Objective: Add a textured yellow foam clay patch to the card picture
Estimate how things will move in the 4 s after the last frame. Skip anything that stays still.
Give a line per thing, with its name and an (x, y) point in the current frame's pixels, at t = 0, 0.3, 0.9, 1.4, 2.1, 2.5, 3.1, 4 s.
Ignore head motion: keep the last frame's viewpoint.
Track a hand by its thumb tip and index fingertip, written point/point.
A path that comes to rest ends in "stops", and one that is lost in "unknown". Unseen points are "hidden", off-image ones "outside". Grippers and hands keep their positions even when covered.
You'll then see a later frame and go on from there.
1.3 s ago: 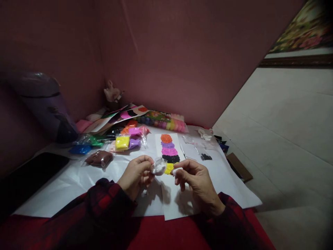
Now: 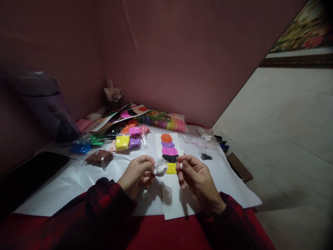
small clear bag of white clay: (160, 167) (164, 169) (166, 173) (168, 172) (167, 180) stops
left hand: (157, 168)/(153, 164) (160, 169)/(157, 166) (163, 171)/(160, 170) (163, 165)/(164, 166) (164, 175)/(169, 178) (169, 180)/(169, 170) (167, 180)/(166, 172) (165, 173)/(164, 177)
right hand: (182, 161)/(178, 159) (174, 165)/(172, 169) (172, 169)/(173, 176) (176, 168)/(176, 176) (170, 175)/(171, 184) (172, 168)/(177, 178) (172, 168)/(174, 177) (173, 169)/(176, 179)

